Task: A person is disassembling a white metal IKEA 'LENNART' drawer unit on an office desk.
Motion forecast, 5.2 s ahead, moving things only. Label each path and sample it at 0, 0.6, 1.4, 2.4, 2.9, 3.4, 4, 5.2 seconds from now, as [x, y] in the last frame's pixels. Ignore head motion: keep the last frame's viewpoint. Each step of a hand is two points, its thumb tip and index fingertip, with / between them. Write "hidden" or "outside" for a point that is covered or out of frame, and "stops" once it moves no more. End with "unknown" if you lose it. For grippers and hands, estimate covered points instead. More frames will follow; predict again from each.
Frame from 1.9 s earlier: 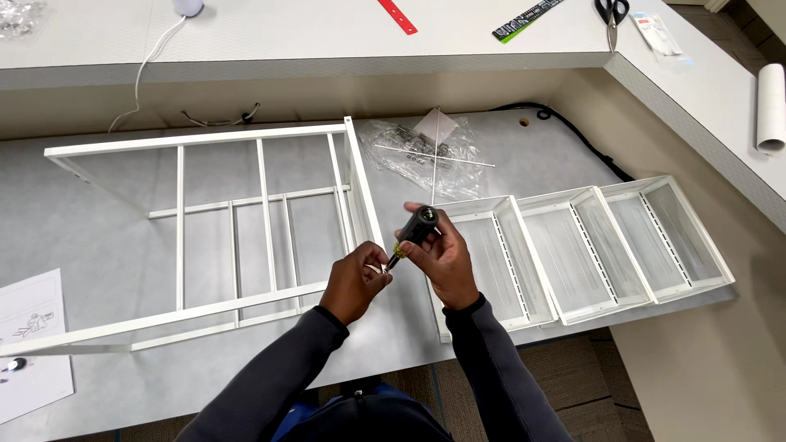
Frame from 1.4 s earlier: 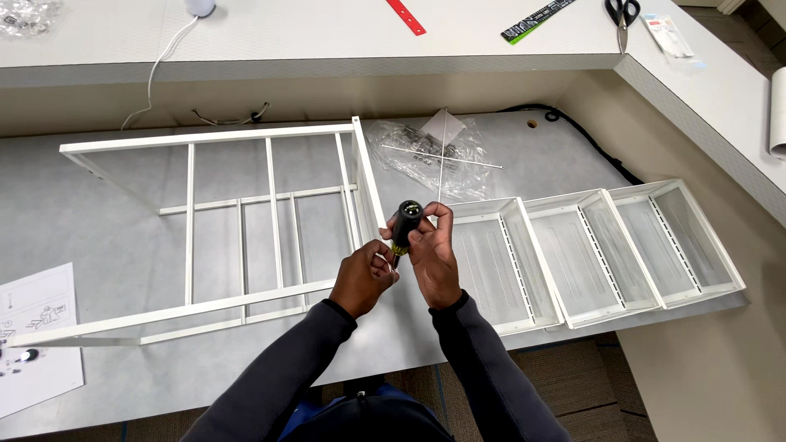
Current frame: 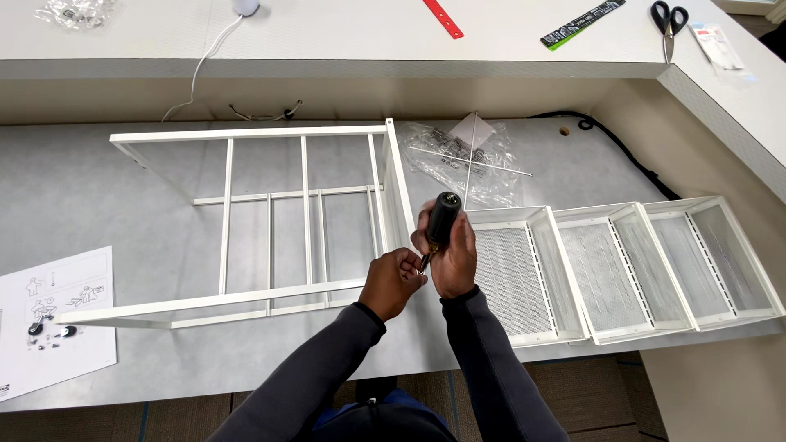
black and yellow-green screwdriver: [440, 228] [453, 228] [354, 303] [396, 331] [441, 315] [435, 263] [424, 184] [494, 289]
white metal drawer unit frame: [268, 223] [268, 223] [268, 223] [268, 223] [300, 240] [267, 222] [253, 230] [250, 228]
left hand: [423, 278]/[422, 271] [422, 274]/[419, 272] [174, 393]/[190, 394] [110, 329]/[140, 328] [128, 337]/[162, 347] [78, 318]/[111, 324] [58, 212]/[82, 227] [369, 288]/[371, 252]
right hand: [465, 214]/[425, 214] [454, 218]/[449, 210] [363, 280]/[352, 278] [389, 306]/[397, 309] [424, 304]/[433, 302] [428, 248]/[430, 248] [415, 186]/[427, 197] [501, 294]/[503, 291]

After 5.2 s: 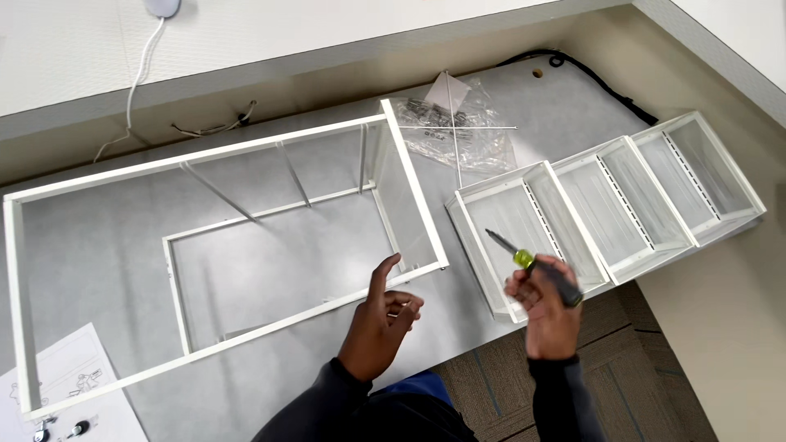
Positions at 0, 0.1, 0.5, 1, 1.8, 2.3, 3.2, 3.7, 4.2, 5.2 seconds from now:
black and yellow-green screwdriver: [532, 265] [528, 282] [480, 341] [463, 330] [462, 327] [460, 325] [457, 329] [461, 325] [453, 320] [455, 317]
left hand: [415, 302]/[401, 260] [424, 290]/[415, 250] [433, 263]/[436, 249] [429, 265]/[434, 264] [430, 263]/[434, 263] [430, 261]/[434, 262] [430, 262]/[434, 264] [430, 262]/[433, 265] [430, 259]/[432, 261] [427, 253]/[429, 254]
right hand: [541, 269]/[541, 264] [528, 301]/[535, 282] [495, 345]/[483, 323] [477, 329]/[444, 338] [477, 326]/[444, 338] [474, 325]/[446, 338] [470, 329]/[443, 346] [472, 330]/[454, 341] [459, 326]/[440, 338] [470, 319]/[449, 330]

